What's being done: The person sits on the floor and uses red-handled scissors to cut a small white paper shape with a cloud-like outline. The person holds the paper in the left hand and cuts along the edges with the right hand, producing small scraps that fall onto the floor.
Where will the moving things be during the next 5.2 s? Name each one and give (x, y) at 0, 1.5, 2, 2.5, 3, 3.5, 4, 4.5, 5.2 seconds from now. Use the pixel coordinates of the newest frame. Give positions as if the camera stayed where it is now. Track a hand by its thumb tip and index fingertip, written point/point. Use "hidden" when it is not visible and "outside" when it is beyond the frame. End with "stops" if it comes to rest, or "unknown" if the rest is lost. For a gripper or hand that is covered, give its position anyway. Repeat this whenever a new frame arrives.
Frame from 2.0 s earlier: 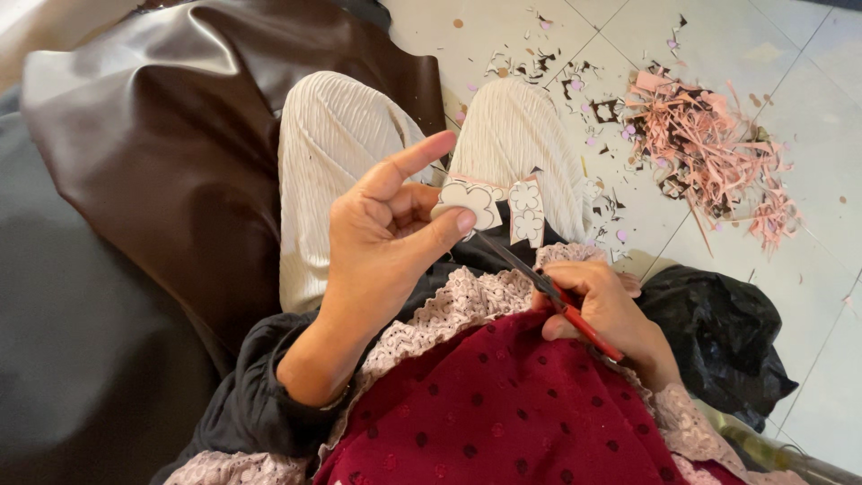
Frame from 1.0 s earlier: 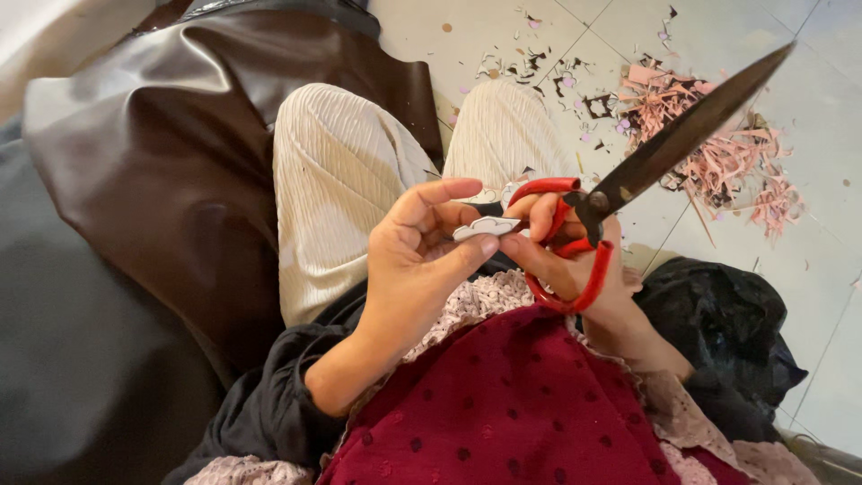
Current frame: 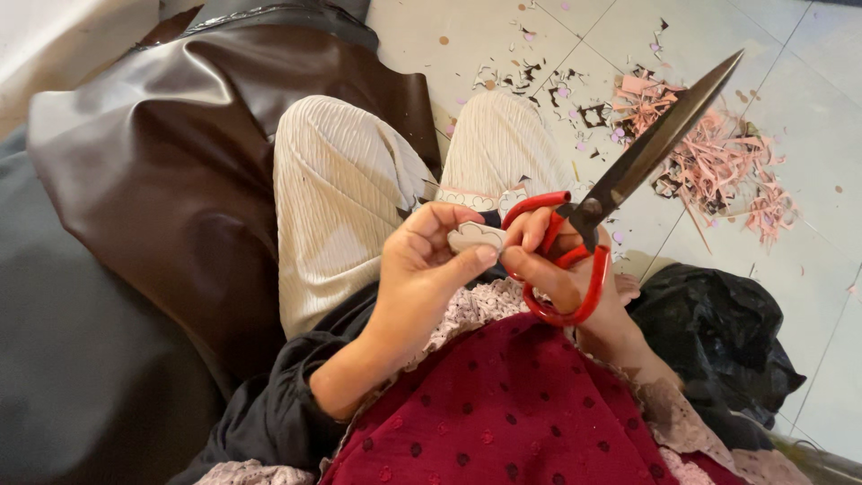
red-handled scissors: (590, 212) (520, 292) (520, 294) (521, 290) (522, 293) stops
small white cloud-shaped paper piece: (477, 238) (427, 222) (426, 223) (431, 226) (435, 229) stops
left hand: (485, 250)/(476, 221) (432, 230)/(409, 201) (429, 230)/(406, 207) (436, 231)/(415, 206) (440, 237)/(420, 207) (443, 242)/(422, 214) (441, 240)/(421, 213) (445, 240)/(428, 217) (434, 238)/(424, 212)
right hand: (513, 259)/(534, 248) (511, 355)/(512, 308) (517, 358)/(509, 303) (509, 345)/(516, 306) (512, 343)/(519, 314) (524, 341)/(517, 326) (514, 339)/(527, 325) (543, 354)/(515, 330) (532, 355)/(516, 328)

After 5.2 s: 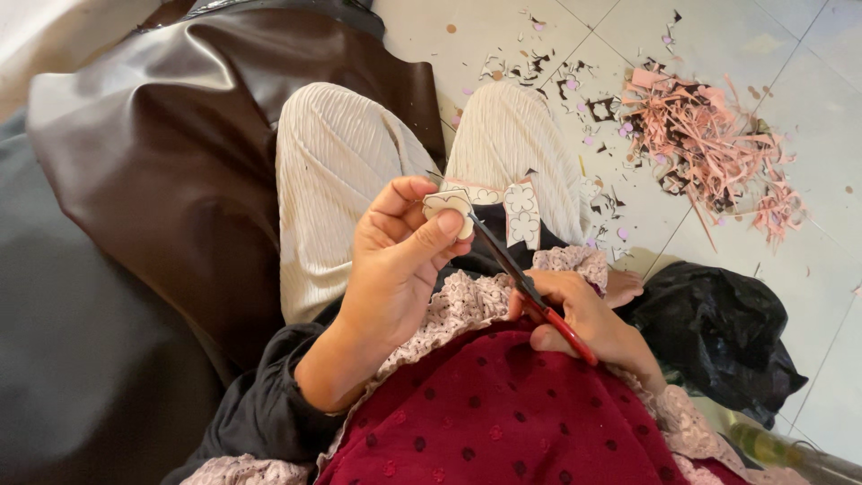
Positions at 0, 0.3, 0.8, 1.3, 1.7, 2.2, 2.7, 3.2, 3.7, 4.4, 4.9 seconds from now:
red-handled scissors: (525, 286) (525, 285) (531, 290) (530, 289) (552, 282) (599, 220) (600, 207) (603, 207) (611, 210) (529, 258) (521, 278)
small white cloud-shaped paper piece: (448, 212) (450, 209) (457, 215) (453, 216) (436, 202) (494, 239) (497, 244) (495, 234) (508, 252) (463, 224) (496, 244)
left hand: (442, 217)/(432, 190) (444, 215)/(434, 188) (455, 221)/(441, 196) (452, 220)/(438, 198) (434, 210)/(418, 192) (498, 247)/(488, 215) (483, 227)/(485, 222) (474, 222)/(473, 221) (498, 257)/(503, 247) (467, 229)/(456, 209) (497, 251)/(474, 242)
right hand: (536, 342)/(519, 317) (536, 343)/(518, 313) (530, 336)/(522, 316) (525, 333)/(551, 320) (566, 346)/(537, 307) (513, 260)/(548, 244) (522, 235)/(552, 231) (521, 267)/(547, 246) (531, 245)/(546, 244) (536, 320)/(494, 277) (534, 351)/(486, 270)

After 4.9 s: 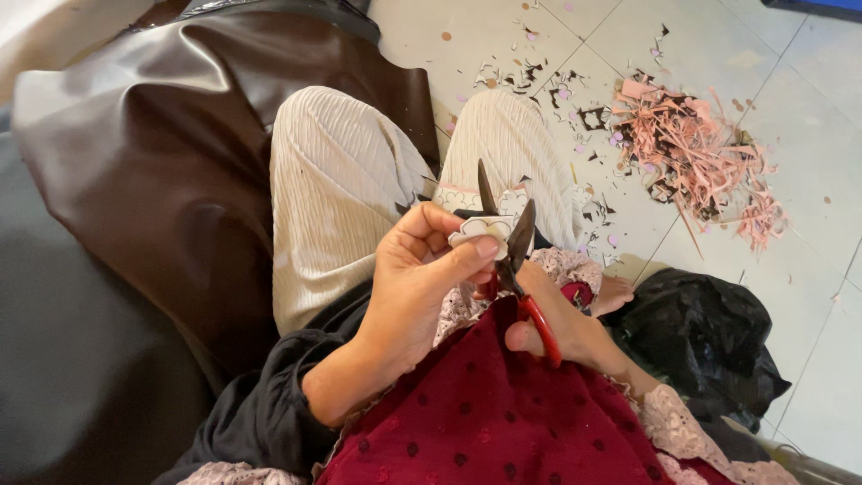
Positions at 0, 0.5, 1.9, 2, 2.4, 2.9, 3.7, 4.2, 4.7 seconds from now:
small white cloud-shaped paper piece: (482, 236) (493, 247) (488, 254) (487, 254) (473, 245) (472, 256) (463, 246) (441, 222) (441, 214)
left hand: (483, 242)/(461, 234) (491, 257)/(478, 245) (490, 254)/(483, 256) (493, 254)/(482, 258) (484, 252)/(479, 246) (485, 261)/(478, 261) (480, 254)/(469, 244) (455, 232)/(447, 225) (451, 227)/(445, 217)
right hand: (520, 341)/(474, 265) (529, 336)/(477, 280) (560, 335)/(488, 281) (561, 335)/(487, 283) (560, 345)/(484, 294) (562, 354)/(492, 300) (536, 339)/(513, 307) (539, 350)/(487, 301) (529, 348)/(503, 306)

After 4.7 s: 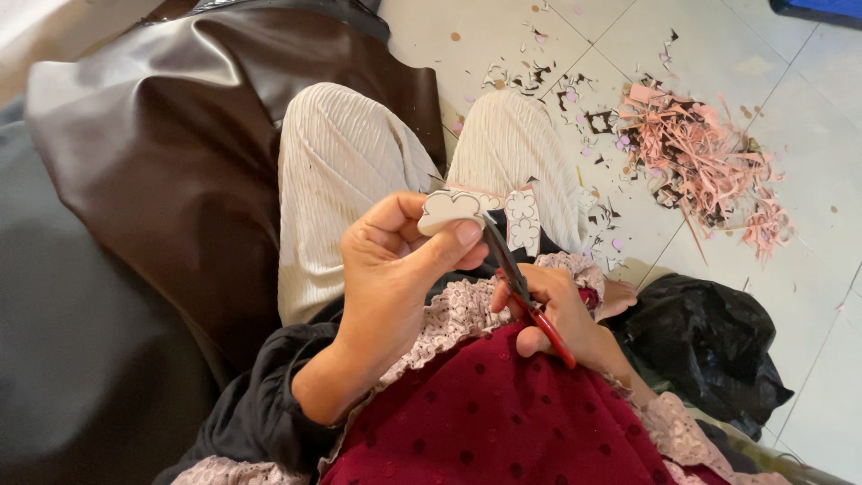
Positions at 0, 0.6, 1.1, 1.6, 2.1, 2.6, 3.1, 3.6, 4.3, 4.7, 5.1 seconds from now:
red-handled scissors: (516, 283) (520, 285) (522, 286) (543, 285) (551, 266) (520, 279) (519, 283) (522, 280) (524, 284) (527, 282) (532, 281)
small white cloud-shaped paper piece: (451, 212) (454, 214) (451, 216) (456, 229) (461, 226) (481, 240) (487, 247) (504, 252) (502, 257) stops
left hand: (461, 225)/(455, 214) (466, 231)/(462, 221) (464, 234)/(461, 225) (468, 246)/(464, 236) (468, 237)/(462, 215) (491, 251)/(472, 225) (493, 251)/(477, 236) (494, 252)/(487, 250) (489, 256)/(482, 245) stops
right hand: (533, 349)/(507, 307) (542, 349)/(528, 312) (547, 348)/(530, 314) (563, 352)/(565, 306) (577, 340)/(517, 282) (561, 345)/(485, 293) (560, 340)/(486, 295) (569, 333)/(492, 284) (517, 312)/(516, 309) (526, 319)/(522, 312) (562, 337)/(540, 315)

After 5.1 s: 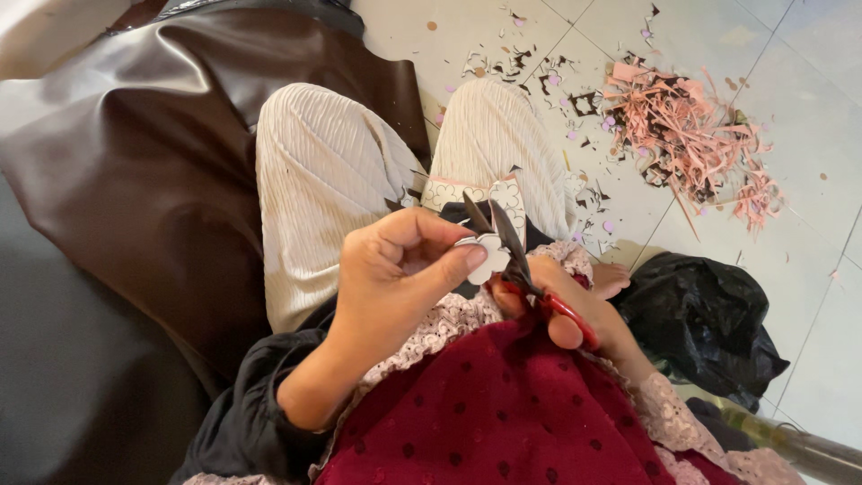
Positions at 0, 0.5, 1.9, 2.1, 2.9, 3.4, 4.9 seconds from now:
red-handled scissors: (520, 273) (524, 274) (529, 279) (525, 280) (529, 284) (531, 283) (571, 262)
small white cloud-shaped paper piece: (483, 256) (477, 252) (442, 219) (444, 219) (448, 223) (447, 224) (457, 229)
left hand: (472, 253)/(467, 243) (475, 249)/(466, 241) (454, 238)/(448, 192) (458, 239)/(447, 187) (456, 243)/(444, 192) (456, 243)/(445, 194) (453, 239)/(442, 218)
right hand: (552, 328)/(531, 306) (573, 327)/(541, 294) (548, 347)/(521, 301) (545, 347)/(521, 304) (549, 349)/(521, 305) (539, 341)/(531, 305) (570, 310)/(535, 266)

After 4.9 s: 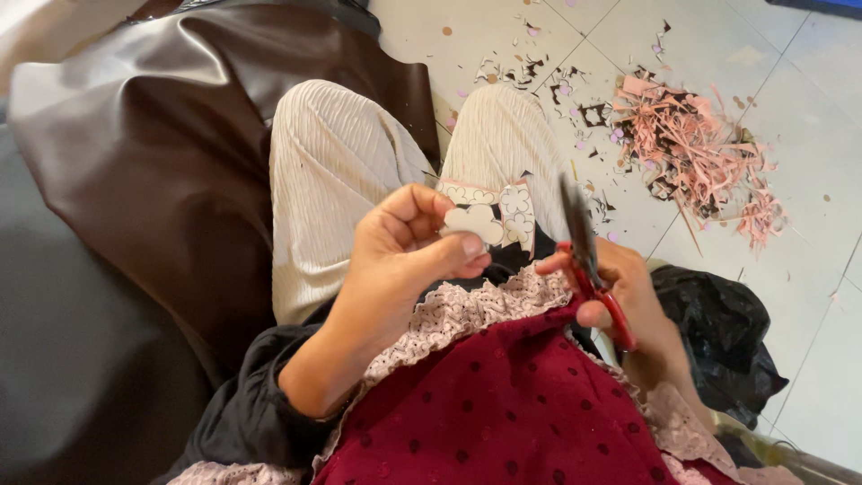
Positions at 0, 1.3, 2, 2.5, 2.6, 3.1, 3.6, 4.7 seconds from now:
red-handled scissors: (586, 267) (532, 238) (512, 254) (511, 254) (511, 254) (512, 254) (513, 252) (524, 254)
left hand: (468, 235)/(457, 213) (480, 226)/(474, 207) (482, 229)/(465, 211) (479, 227)/(466, 208) (478, 228)/(466, 208) (480, 231)/(468, 212) (478, 235)/(467, 210) (479, 242)/(449, 218)
right hand: (584, 315)/(547, 270) (503, 300)/(493, 238) (508, 317)/(477, 251) (509, 315)/(473, 265) (516, 314)/(478, 246) (526, 313)/(493, 285) (538, 309)/(515, 289) (581, 309)/(536, 282)

